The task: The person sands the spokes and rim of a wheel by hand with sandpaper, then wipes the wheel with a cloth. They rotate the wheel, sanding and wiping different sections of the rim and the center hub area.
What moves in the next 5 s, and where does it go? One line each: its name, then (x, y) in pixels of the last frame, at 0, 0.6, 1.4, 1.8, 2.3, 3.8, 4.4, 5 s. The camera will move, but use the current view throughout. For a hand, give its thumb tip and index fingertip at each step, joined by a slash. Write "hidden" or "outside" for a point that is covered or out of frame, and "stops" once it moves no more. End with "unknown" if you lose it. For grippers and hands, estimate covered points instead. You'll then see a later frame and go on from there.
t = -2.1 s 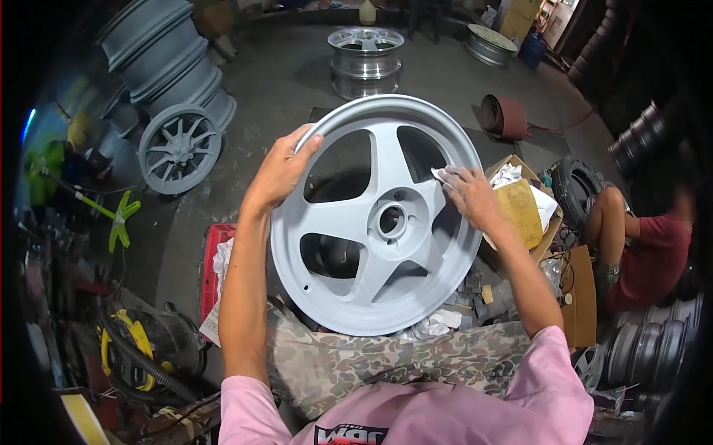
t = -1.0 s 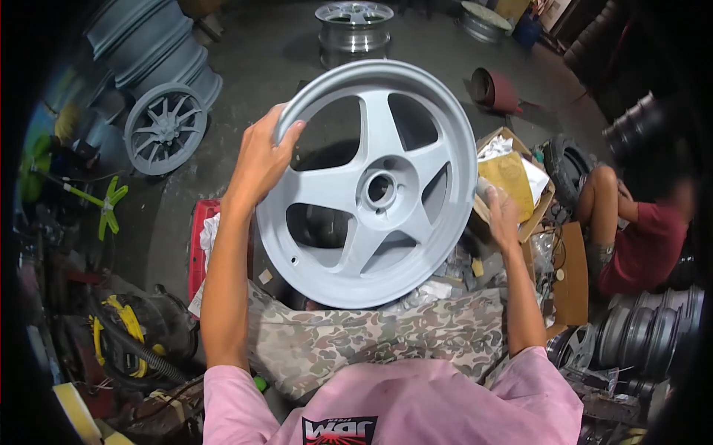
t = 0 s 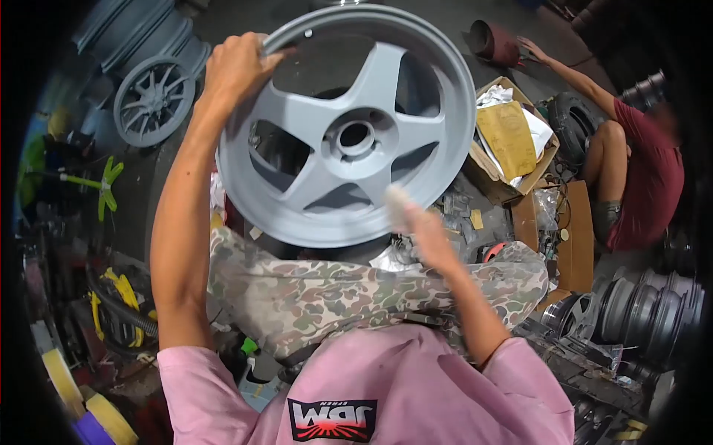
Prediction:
light grey five-spoke wheel: (349, 128) (341, 117) (338, 115) (339, 116) (338, 116) (355, 143) stops
folded piece of sandpaper: (397, 200) (407, 181) (424, 135) (419, 158) (409, 175) (363, 255) (648, 246) (538, 207)
left hand: (294, 50)/(275, 46) (272, 25)/(256, 27) (265, 29)/(248, 33) (262, 31)/(245, 34) (264, 30)/(248, 33) (311, 47)/outside unknown
right hand: (409, 205)/(395, 201) (410, 190)/(406, 172) (429, 120)/(420, 122) (428, 171)/(418, 149) (411, 186)/(409, 172) (357, 262)/(354, 256) (656, 254)/(651, 242) (547, 200)/(540, 205)

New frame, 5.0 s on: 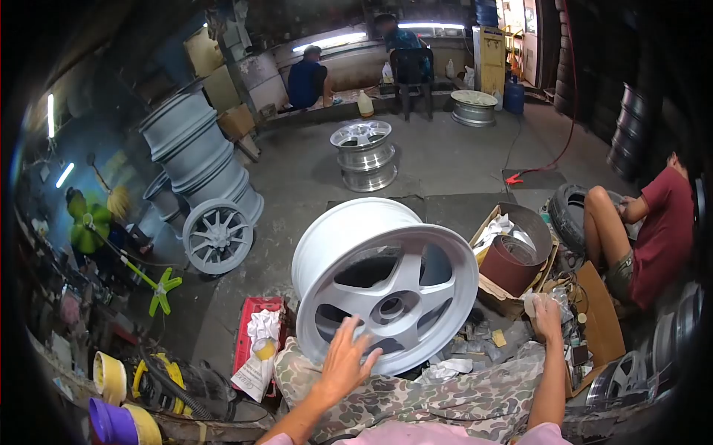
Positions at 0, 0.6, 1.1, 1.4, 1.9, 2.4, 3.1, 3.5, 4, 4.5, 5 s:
light grey five-spoke wheel: (385, 289) (385, 289) (385, 289) (385, 289) (385, 289) (385, 289) (382, 291) (379, 285) (378, 279) (377, 276) (375, 274)
folded piece of sandpaper: (534, 304) (526, 310) (525, 311) (524, 314) (524, 314) (524, 315) (501, 301) (446, 252) (397, 211) (387, 208) (372, 227)
left hand: (378, 351)/(371, 335) (394, 362)/(386, 342) (399, 374)/(394, 362) (393, 381)/(384, 372) (392, 383)/(378, 373) (412, 380)/(396, 371) (357, 280)/(355, 262) (318, 226)/(316, 221) (317, 214)/(320, 212) (313, 208)/(320, 210) (310, 205)/(318, 209)
right hand: (538, 295)/(536, 302) (528, 303)/(530, 310) (526, 305)/(529, 311) (526, 306)/(527, 313) (526, 307)/(529, 315) (527, 307)/(529, 315) (504, 294)/(503, 300) (448, 251)/(450, 247) (403, 222)/(393, 204) (394, 218)/(382, 201) (371, 238)/(370, 223)

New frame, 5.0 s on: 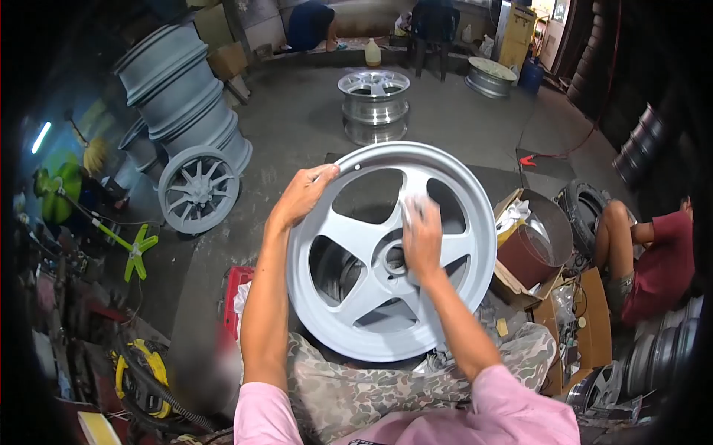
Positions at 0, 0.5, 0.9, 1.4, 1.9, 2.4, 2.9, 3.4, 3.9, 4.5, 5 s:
folded piece of sandpaper: (410, 204) (421, 212) (377, 183) (473, 231) (470, 219) (466, 212) (445, 183) (458, 190) (481, 237) (360, 340) (401, 164)
right hand: (408, 217)/(409, 198) (421, 226)/(419, 203) (388, 195)/(377, 175) (470, 237)/(473, 224) (467, 226)/(469, 210) (464, 217)/(465, 205) (447, 191)/(445, 174) (454, 200)/(454, 184) (481, 247)/(480, 242) (354, 349)/(362, 346) (404, 186)/(398, 152)

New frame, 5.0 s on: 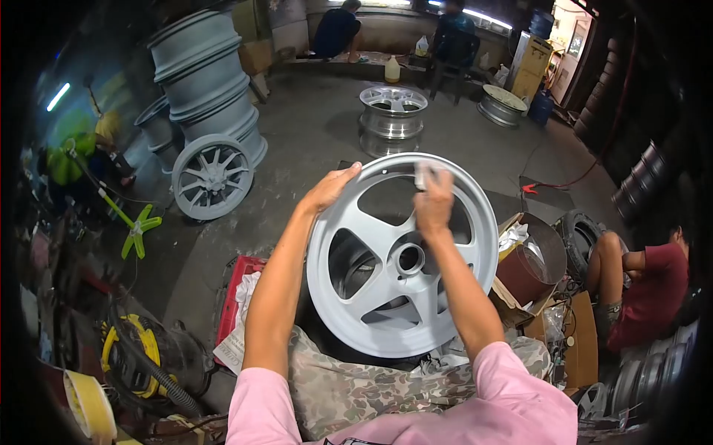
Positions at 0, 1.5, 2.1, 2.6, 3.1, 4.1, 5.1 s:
folded piece of sandpaper: (423, 175) (470, 187) (492, 87) (496, 48) (494, 47) (496, 252) (486, 244)
left hand: (357, 163)/(364, 174) (337, 174)/(338, 174) (340, 176)/(347, 178) (341, 179)/(350, 179) (341, 178)/(348, 177) (326, 197)/(320, 200) (320, 226)/(304, 228)
right hand: (423, 195)/(422, 164) (467, 201)/(467, 183) (485, 108)/(489, 101) (487, 72)/(494, 65) (486, 70)/(493, 65) (494, 250)/(488, 253) (480, 245)/(478, 249)

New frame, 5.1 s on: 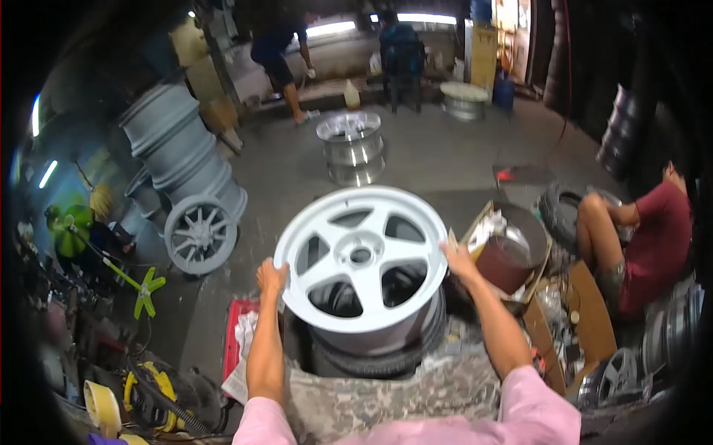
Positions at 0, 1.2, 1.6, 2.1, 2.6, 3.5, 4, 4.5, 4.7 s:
light grey five-spoke wheel: (361, 265) (362, 289) stops
folded piece of sandpaper: (448, 244) (407, 40) (490, 232) (509, 294) (504, 301) stops
left hand: (286, 261)/(274, 265) (429, 342)/(418, 318) (428, 330)/(420, 323) (417, 341)/(415, 332) (435, 357)/(428, 331) (378, 371)/(369, 358) (383, 372)/(374, 361) (384, 353)/(378, 333) (385, 254)/(385, 222)
right hand: (441, 245)/(443, 250) (413, 75)/(418, 65) (483, 247)/(490, 241) (502, 300)/(510, 296) (497, 308)/(506, 303) (495, 309)/(504, 309) stops

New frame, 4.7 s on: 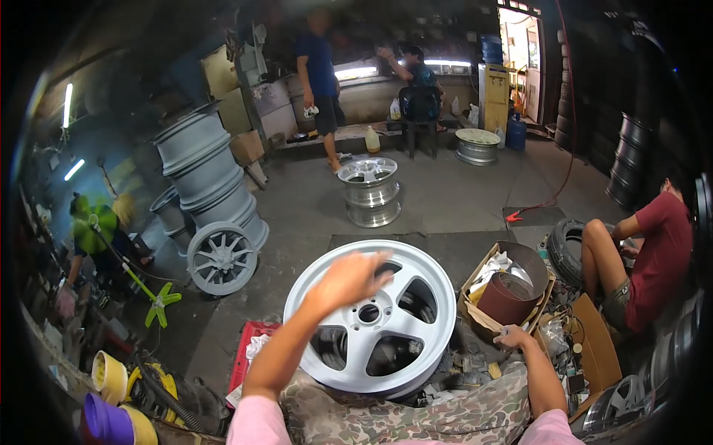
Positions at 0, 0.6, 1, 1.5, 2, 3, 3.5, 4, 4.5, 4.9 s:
light grey five-spoke wheel: (370, 317) (370, 317) (370, 317) (370, 317) (370, 317) (370, 317) (370, 317) (377, 312) (386, 320) (386, 320)
folded piece of sandpaper: (501, 335) (501, 339) (505, 341) (501, 342) (502, 338) (515, 333) (445, 296) (422, 311) (510, 319) (437, 397)
left hand: (390, 279)/(391, 253) (475, 98)/(459, 89) (485, 86)/(476, 75) (481, 87)/(469, 64) (446, 125)/(438, 107) (455, 292)/(438, 272) (290, 293)/(281, 290) (303, 306)/(296, 308) (302, 265)/(299, 261) (376, 327)/(378, 333)
right hand: (493, 342)/(503, 340) (494, 348)/(499, 347) (496, 349)/(502, 351) (492, 351)/(497, 352) (494, 346)/(500, 334) (502, 348)/(508, 343) (441, 305)/(448, 298) (416, 325)/(423, 311) (501, 323)/(514, 320) (432, 416)/(438, 402)

